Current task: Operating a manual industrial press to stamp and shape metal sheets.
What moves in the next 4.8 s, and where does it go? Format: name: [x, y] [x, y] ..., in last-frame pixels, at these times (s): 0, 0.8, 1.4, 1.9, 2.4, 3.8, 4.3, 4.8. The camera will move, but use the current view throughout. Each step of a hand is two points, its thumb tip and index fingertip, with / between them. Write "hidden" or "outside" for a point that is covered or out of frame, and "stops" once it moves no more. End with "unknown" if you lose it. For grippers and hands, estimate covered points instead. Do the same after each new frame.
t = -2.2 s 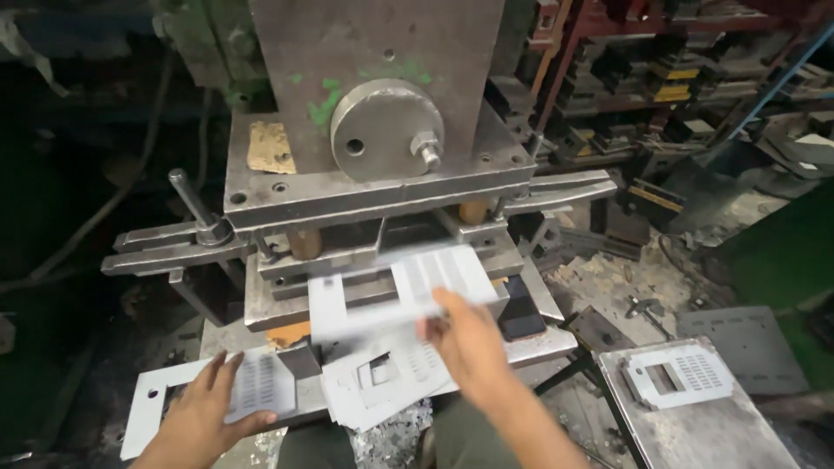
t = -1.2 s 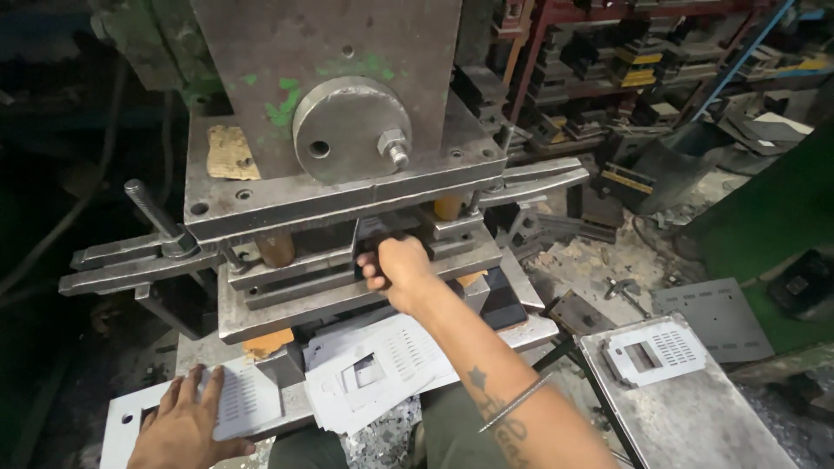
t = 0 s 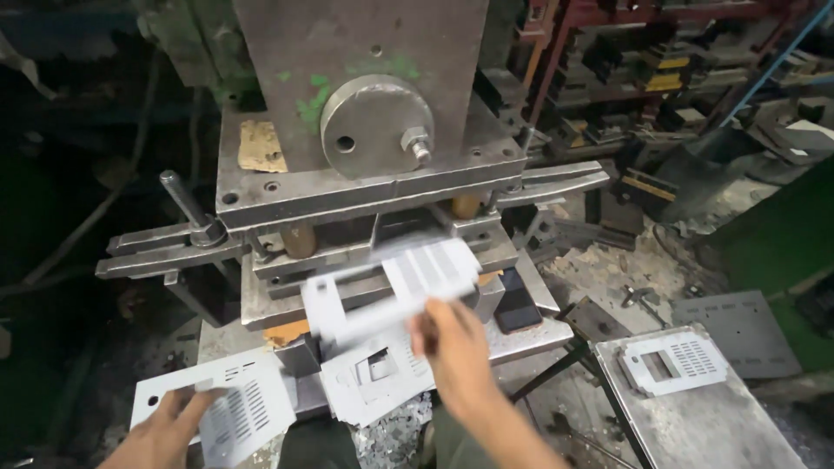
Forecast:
slotted grey metal plate: [391, 289] [390, 329] [390, 361] [390, 361] [390, 361] hidden hidden hidden
slotted grey metal plate: [224, 412] [369, 378] [413, 238] [408, 230] [406, 230] [390, 362] stops
slotted grey metal plate: [176, 391] [176, 391] [176, 391] [176, 391] [176, 391] [214, 412] [332, 390] [367, 271]
left hand: [225, 465]/[213, 393] [277, 422]/[258, 375] [242, 439]/[221, 363] [239, 449]/[222, 361] [242, 451]/[223, 354] [174, 448]/[187, 409] [265, 452]/[259, 408] [232, 443]/[223, 396]
right hand: [431, 304]/[423, 316] [413, 388]/[402, 381] [400, 259]/[385, 270] [404, 244]/[391, 235] [395, 237]/[389, 236] [407, 422]/[405, 440] [397, 390]/[394, 389] [424, 281]/[408, 292]

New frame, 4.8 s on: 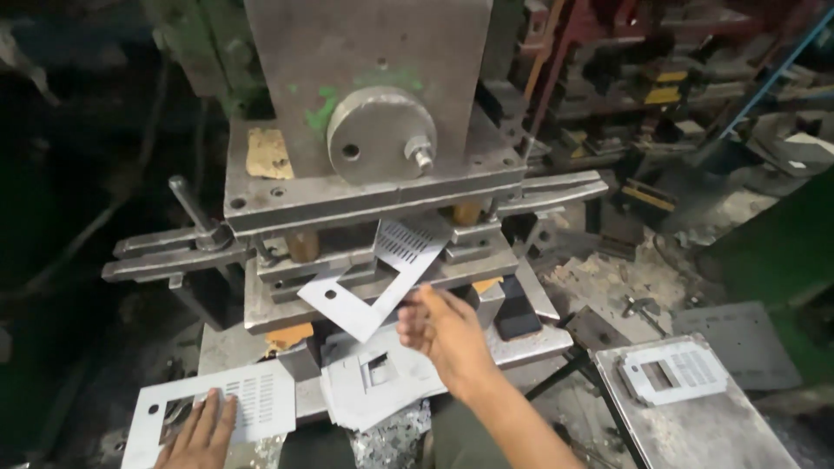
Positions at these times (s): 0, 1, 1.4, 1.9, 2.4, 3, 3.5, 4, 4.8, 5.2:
slotted grey metal plate: [375, 276] [410, 239] [412, 237] [414, 243] [389, 285] [395, 358] stops
slotted grey metal plate: [211, 412] [211, 412] [211, 412] [225, 395] [209, 444] [339, 404] [391, 263] [403, 237] [410, 236] [410, 245]
left hand: [235, 450]/[228, 402] [225, 433]/[230, 407] [223, 433]/[231, 403] [198, 427]/[196, 414] outside/[235, 451] [351, 440]/[356, 413] [266, 458]/[250, 407] outside/[252, 409] [264, 461]/[252, 408] [238, 455]/[247, 408]
right hand: [428, 288]/[412, 299] [402, 248]/[398, 249] [399, 252]/[393, 249] [405, 254]/[397, 246] [427, 302]/[422, 317] [374, 435]/[369, 417] [445, 275]/[430, 279] [397, 248]/[383, 253] [399, 247]/[390, 246] [400, 248]/[389, 243]

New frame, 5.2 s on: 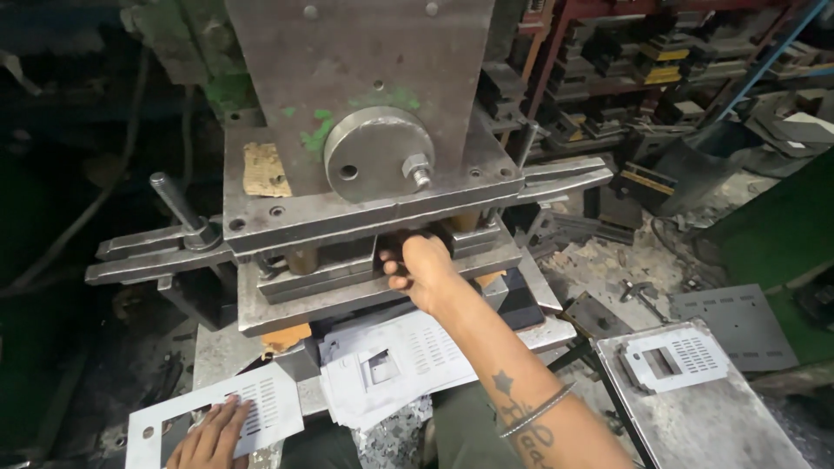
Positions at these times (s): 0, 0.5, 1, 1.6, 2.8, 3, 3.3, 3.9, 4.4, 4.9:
slotted grey metal plate: [412, 242] [403, 327] [395, 368] [395, 368] [395, 368] [395, 368] [395, 368] hidden hidden hidden
slotted grey metal plate: [215, 419] [247, 415] [357, 382] [410, 239] [410, 240] [406, 239] [405, 244] [415, 362] hidden hidden
stack of corner-notched metal plates: [396, 367] [396, 367] [396, 367] [396, 367] [396, 367] [396, 367] [396, 367] [396, 367] [426, 386] [441, 414]
left hand: [238, 451]/[246, 404] [202, 451]/[219, 411] [366, 389]/[389, 340] [246, 359]/[203, 323] [280, 378]/[242, 340] [278, 377]/[241, 340] [276, 373]/[240, 339] [299, 414]/[295, 415] [426, 324]/[392, 310] [430, 331]/[386, 311]
right hand: [401, 244]/[390, 240] [447, 344]/[440, 353] [407, 385]/[395, 388] [422, 273]/[408, 277] [408, 250]/[402, 245] [406, 248]/[400, 243] [407, 248]/[398, 237] [457, 380]/[450, 393] [440, 431]/[431, 449] [432, 379]/[406, 386]

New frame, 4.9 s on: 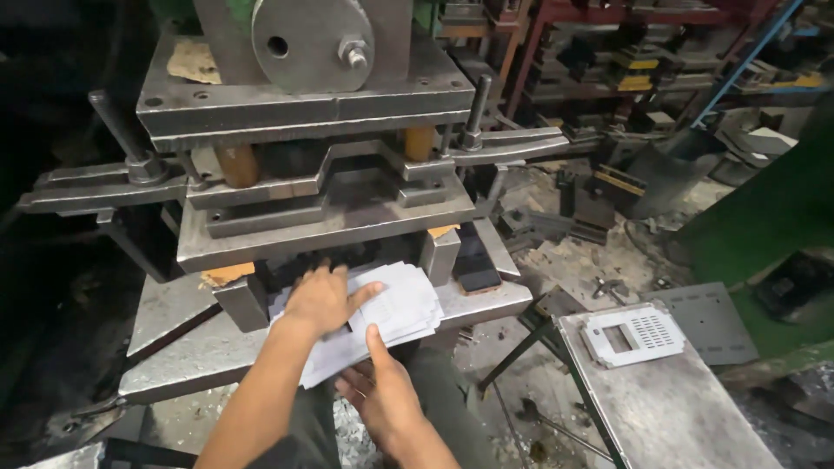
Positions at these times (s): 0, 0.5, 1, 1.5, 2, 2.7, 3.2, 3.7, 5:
stack of corner-notched metal plates: [358, 320] [366, 357] [373, 308] [343, 275] [342, 255] [347, 248] [349, 239] [360, 250] [655, 305]
left hand: [380, 289]/[340, 272] [368, 321]/[319, 315] [352, 323]/[306, 287] [336, 303]/[323, 278] [347, 278]/[330, 247] [347, 273]/[338, 250] [344, 270]/[336, 246] [347, 286]/[335, 280] [619, 303]/[570, 320]
right hand: [378, 332]/[354, 343] [381, 333]/[364, 339] [384, 323]/[384, 304] [353, 303]/[359, 266] [363, 267]/[368, 237] [367, 263]/[372, 235] [361, 267]/[368, 235] [359, 280]/[371, 253] [627, 329]/[600, 340]

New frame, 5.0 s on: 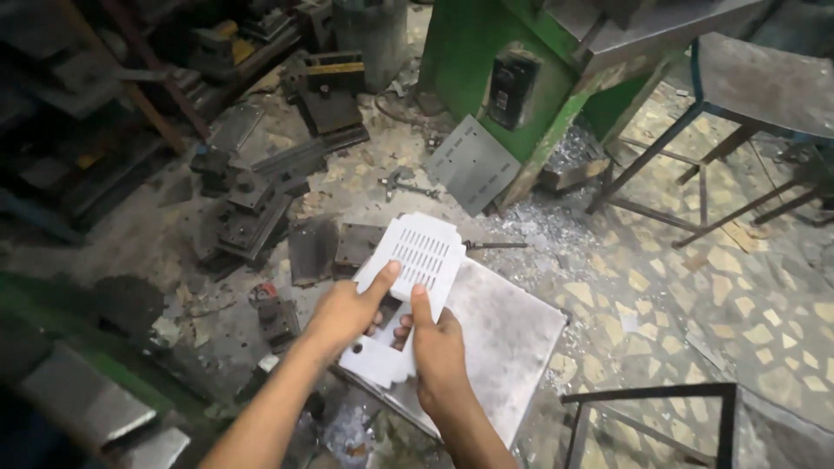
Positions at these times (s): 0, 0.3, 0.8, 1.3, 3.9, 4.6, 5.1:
stack of corner-notched metal plates: [401, 297] [383, 301] [392, 298] [387, 306] hidden hidden hidden
left hand: [391, 273]/[369, 308] [377, 313]/[335, 279] [363, 311]/[350, 294] [361, 323]/[343, 301] outside outside outside
right hand: [415, 293]/[405, 311] [393, 312]/[439, 304] [407, 316]/[405, 306] [397, 318]/[404, 308] outside outside outside

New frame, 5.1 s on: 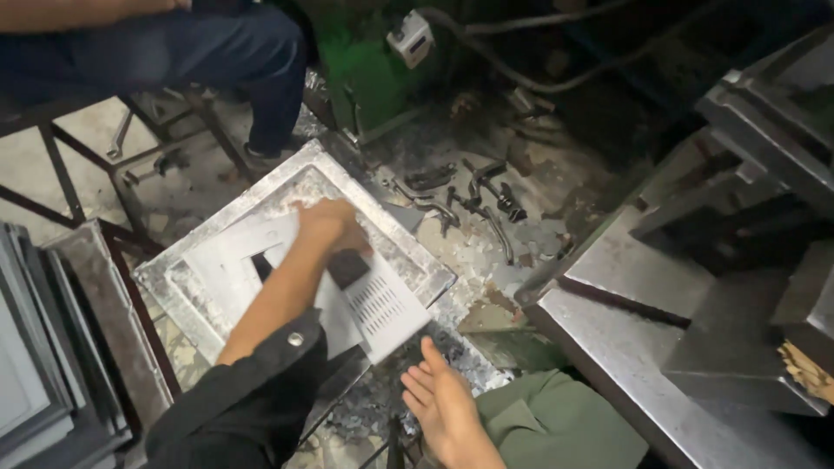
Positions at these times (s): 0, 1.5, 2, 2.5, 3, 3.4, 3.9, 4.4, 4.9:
stack of rectangular slotted metal plates: [306, 280] [277, 259] [277, 264] [339, 302] [314, 320] [302, 329] [330, 290] [480, 183] [482, 172]
left hand: [368, 259]/[349, 230] [249, 197]/[213, 213] [261, 216]/[222, 209] [327, 254]/[284, 258] [282, 274]/[238, 272] [272, 275]/[248, 293] [300, 216]/[285, 256] [454, 118]/[432, 154] [460, 114]/[433, 144]
right hand: [429, 350]/[417, 359] [371, 326]/[360, 343] [383, 296]/[379, 331] [385, 300]/[358, 297] [374, 313]/[347, 313] [366, 323]/[339, 320] [398, 286]/[374, 280] [539, 175]/[519, 173] [544, 169]/[519, 169]

